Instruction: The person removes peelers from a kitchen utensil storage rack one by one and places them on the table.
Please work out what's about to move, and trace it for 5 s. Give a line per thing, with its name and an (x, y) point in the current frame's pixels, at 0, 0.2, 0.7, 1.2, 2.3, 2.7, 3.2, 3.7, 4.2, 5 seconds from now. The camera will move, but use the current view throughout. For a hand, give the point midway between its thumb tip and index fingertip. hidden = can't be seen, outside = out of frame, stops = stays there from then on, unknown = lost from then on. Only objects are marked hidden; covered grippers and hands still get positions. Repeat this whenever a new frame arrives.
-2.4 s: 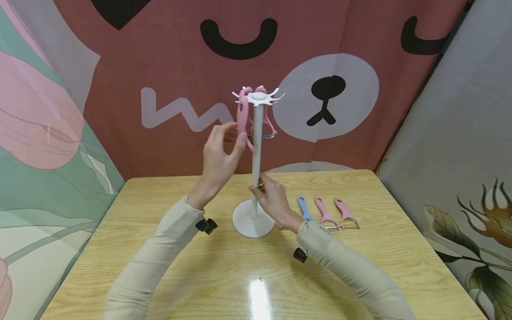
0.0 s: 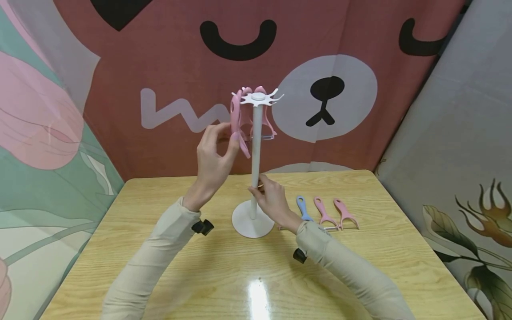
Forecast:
pink peeler: (236, 126) (232, 128) (222, 133) (214, 145) (215, 168) (216, 177) (217, 187) (217, 197) (219, 209) (222, 216)
left hand: (236, 131) (233, 132) (224, 136) (217, 148) (217, 172) (218, 180) (219, 190) (218, 201) (219, 212) (223, 219)

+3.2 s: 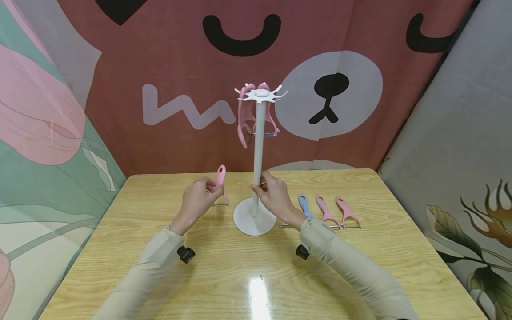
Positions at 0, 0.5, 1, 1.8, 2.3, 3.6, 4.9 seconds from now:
pink peeler: (219, 185) (219, 195) (221, 207) (223, 214) (224, 216) stops
left hand: (221, 187) (220, 199) (220, 210) (225, 217) (224, 218) (221, 210) (229, 176)

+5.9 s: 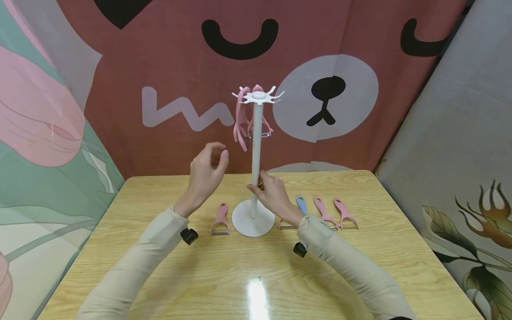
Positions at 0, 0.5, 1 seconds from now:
left hand: (228, 150) (225, 133) (232, 126)

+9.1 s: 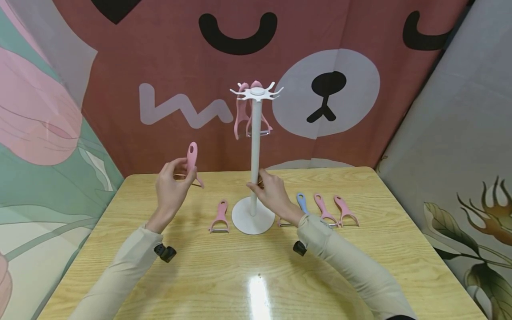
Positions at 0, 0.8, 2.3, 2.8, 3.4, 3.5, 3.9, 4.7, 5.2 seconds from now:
pink peeler: (191, 165) (193, 179) (197, 200) (198, 209) (199, 212) stops
left hand: (193, 165) (194, 177) (197, 197) (199, 206) stops

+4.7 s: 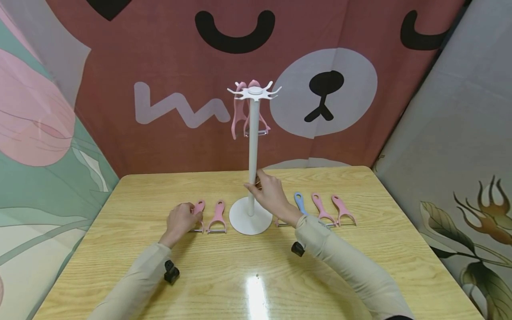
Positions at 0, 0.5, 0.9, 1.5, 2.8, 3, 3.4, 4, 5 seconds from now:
left hand: (199, 212) (197, 209) (196, 208) (204, 201) (206, 199) (206, 199) (206, 197) (210, 190) (217, 177)

